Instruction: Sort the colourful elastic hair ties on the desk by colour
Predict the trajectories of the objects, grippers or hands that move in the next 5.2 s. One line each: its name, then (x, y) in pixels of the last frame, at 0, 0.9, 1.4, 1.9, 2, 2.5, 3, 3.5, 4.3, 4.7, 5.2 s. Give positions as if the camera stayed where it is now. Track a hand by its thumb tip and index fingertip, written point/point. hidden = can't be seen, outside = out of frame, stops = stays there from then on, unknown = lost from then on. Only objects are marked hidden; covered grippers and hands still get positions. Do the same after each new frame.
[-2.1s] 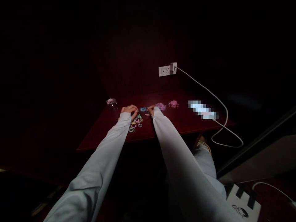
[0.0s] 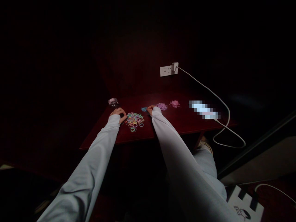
left hand: (125, 116)/(125, 117) (126, 115)/(125, 116) (132, 114)/(132, 115) stops

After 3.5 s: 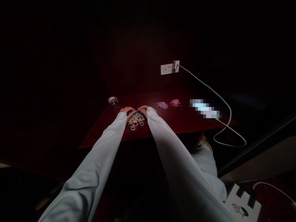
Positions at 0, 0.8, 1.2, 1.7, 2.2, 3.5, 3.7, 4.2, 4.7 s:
right hand: (136, 108)/(138, 111) (134, 108)/(138, 112) (135, 109)/(139, 113) (134, 108)/(139, 113) (134, 109)/(139, 113) (138, 108)/(141, 112) (138, 107)/(140, 112) (140, 105)/(141, 111) (142, 103)/(145, 108)

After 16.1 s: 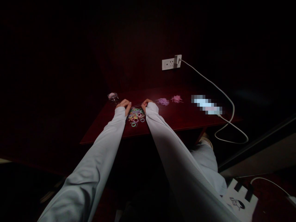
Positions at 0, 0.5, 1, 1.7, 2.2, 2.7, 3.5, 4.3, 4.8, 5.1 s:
purple hair tie: (138, 105) (137, 106) (137, 107) (147, 103) hidden hidden hidden hidden hidden hidden
left hand: (130, 102)/(131, 107) (133, 104)/(131, 109) (135, 105)/(135, 108) (136, 106)/(138, 107) (132, 105)/(134, 106) (135, 106)/(138, 110) (128, 101)/(128, 108) (131, 103)/(132, 109) (133, 105)/(134, 109) (136, 108)/(136, 111)
right hand: (142, 105)/(143, 106) (139, 105)/(140, 107) (135, 108)/(137, 109) (147, 101)/(146, 103) (154, 98)/(150, 103) (142, 99)/(141, 106) (138, 114)/(138, 113) (138, 114)/(138, 114) (138, 112)/(138, 112) (137, 110)/(139, 110)

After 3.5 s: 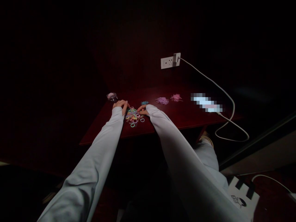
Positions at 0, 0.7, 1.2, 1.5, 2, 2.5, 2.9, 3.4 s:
left hand: (127, 101)/(128, 108) (130, 103)/(131, 109) (132, 105)/(134, 108) (135, 108)/(135, 111) (134, 105)/(134, 109) stops
right hand: (138, 113)/(137, 112) (138, 114)/(137, 113) (138, 112)/(137, 112) (137, 109)/(139, 110) (134, 106)/(136, 109) (133, 107)/(136, 109) (134, 107)/(137, 109) (139, 105)/(139, 107)

